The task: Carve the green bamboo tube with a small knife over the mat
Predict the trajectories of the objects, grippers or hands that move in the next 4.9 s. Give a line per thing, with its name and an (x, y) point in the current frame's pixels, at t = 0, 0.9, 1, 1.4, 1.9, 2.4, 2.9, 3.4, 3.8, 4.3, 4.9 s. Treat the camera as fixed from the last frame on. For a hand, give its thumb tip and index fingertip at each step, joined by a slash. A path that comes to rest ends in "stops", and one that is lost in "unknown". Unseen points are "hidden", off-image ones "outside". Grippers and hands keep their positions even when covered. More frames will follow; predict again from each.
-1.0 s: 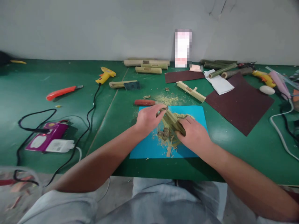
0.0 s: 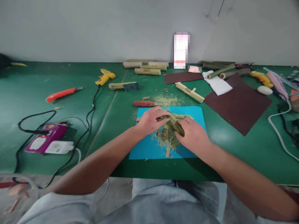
green bamboo tube: (175, 124) (177, 126) (176, 126) (174, 130) (173, 133) (173, 133) (168, 127) (168, 125) (171, 124) stops
small folded brown sandpaper piece: (163, 118) (162, 117) (163, 117) (164, 118) (168, 121) (168, 125) (157, 115) hidden hidden hidden hidden
left hand: (168, 118)/(171, 114) (170, 118)/(171, 119) (171, 120)/(171, 117) (173, 121)/(172, 118) (173, 123)/(175, 120) (174, 128)/(168, 128) (162, 113)/(153, 121) (162, 108)/(155, 118) (161, 108)/(153, 116) (167, 105)/(161, 113) (167, 105)/(159, 113)
right hand: (177, 130)/(177, 126) (175, 127)/(176, 118) (174, 126)/(175, 119) (173, 125)/(175, 124) (177, 125)/(177, 128) (175, 127)/(173, 128) (171, 135)/(178, 132) (175, 132)/(180, 133) (176, 134)/(181, 140) (178, 133)/(180, 139) (173, 139)/(176, 137)

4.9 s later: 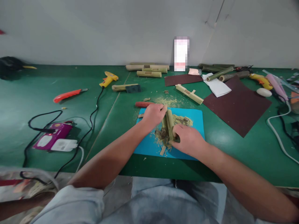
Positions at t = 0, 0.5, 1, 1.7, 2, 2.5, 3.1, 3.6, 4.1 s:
left hand: (166, 106)/(159, 114) (165, 106)/(158, 114) (167, 105)/(159, 112) (169, 108)/(163, 114) (170, 112)/(163, 118) (170, 111)/(163, 117) (170, 106)/(164, 112) (170, 111)/(163, 117) (168, 121)/(159, 128)
right hand: (172, 139)/(175, 137) (171, 137)/(171, 122) (169, 138)/(169, 123) (170, 137)/(171, 120) (168, 138)/(170, 118) stops

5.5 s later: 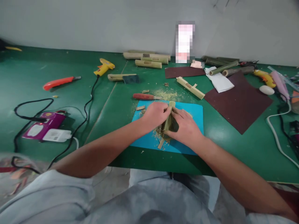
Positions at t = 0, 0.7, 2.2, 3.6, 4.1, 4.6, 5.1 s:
left hand: (169, 109)/(163, 116) (169, 118)/(161, 125) (166, 103)/(159, 110) (166, 105)/(159, 111) (167, 107)/(158, 109) (166, 106)/(163, 98) (168, 106)/(165, 110)
right hand: (166, 131)/(168, 112) (167, 130)/(168, 112) (175, 121)/(173, 117) (173, 124)/(173, 121) (173, 124)/(173, 121) (173, 124)/(173, 122) (171, 121)/(174, 117)

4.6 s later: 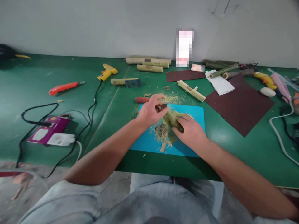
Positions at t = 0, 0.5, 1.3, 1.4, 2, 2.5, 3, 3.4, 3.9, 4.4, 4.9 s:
green bamboo tube: (172, 120) (176, 121) (176, 117) (176, 117) (177, 118) (179, 119) (177, 117) (174, 121) stops
small folded brown sandpaper piece: (161, 107) (161, 110) (170, 115) (169, 115) hidden hidden (165, 117) (160, 112) stops
left hand: (167, 109)/(165, 101) (169, 109)/(167, 113) (176, 117)/(177, 113) (174, 117)/(177, 115) (172, 121)/(176, 120) (175, 123)/(180, 120) (172, 117)/(175, 116) (168, 111)/(167, 112) (167, 110)/(169, 110) (166, 112)/(168, 108) (166, 108)/(168, 107)
right hand: (175, 127)/(175, 125) (173, 124)/(175, 120) (181, 118)/(180, 119) (180, 119)/(179, 118) (177, 123)/(177, 118) (180, 118)/(181, 123) (176, 122)/(178, 120) (175, 128)/(179, 125) (177, 126)/(180, 125) stops

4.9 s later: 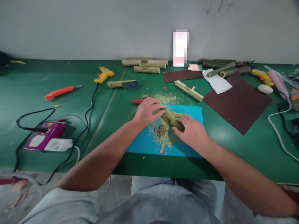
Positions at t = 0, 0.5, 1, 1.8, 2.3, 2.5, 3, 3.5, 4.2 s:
left hand: (164, 109)/(166, 108) (164, 110)/(169, 106) (165, 122)/(175, 115) (173, 128)/(177, 113) (170, 129)/(174, 114) (169, 129)/(174, 114) (168, 129)/(173, 115) (166, 123)/(169, 112) (166, 125)/(174, 117)

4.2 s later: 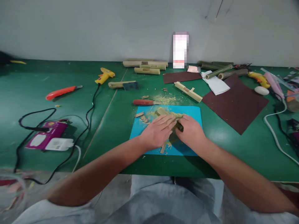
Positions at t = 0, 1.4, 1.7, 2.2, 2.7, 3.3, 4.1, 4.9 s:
left hand: (166, 125)/(173, 116) (162, 120)/(170, 114) (154, 108)/(162, 105) (155, 109)/(161, 105) (160, 110)/(162, 110) (158, 110)/(159, 109) (166, 118)/(168, 116) (164, 115)/(166, 113)

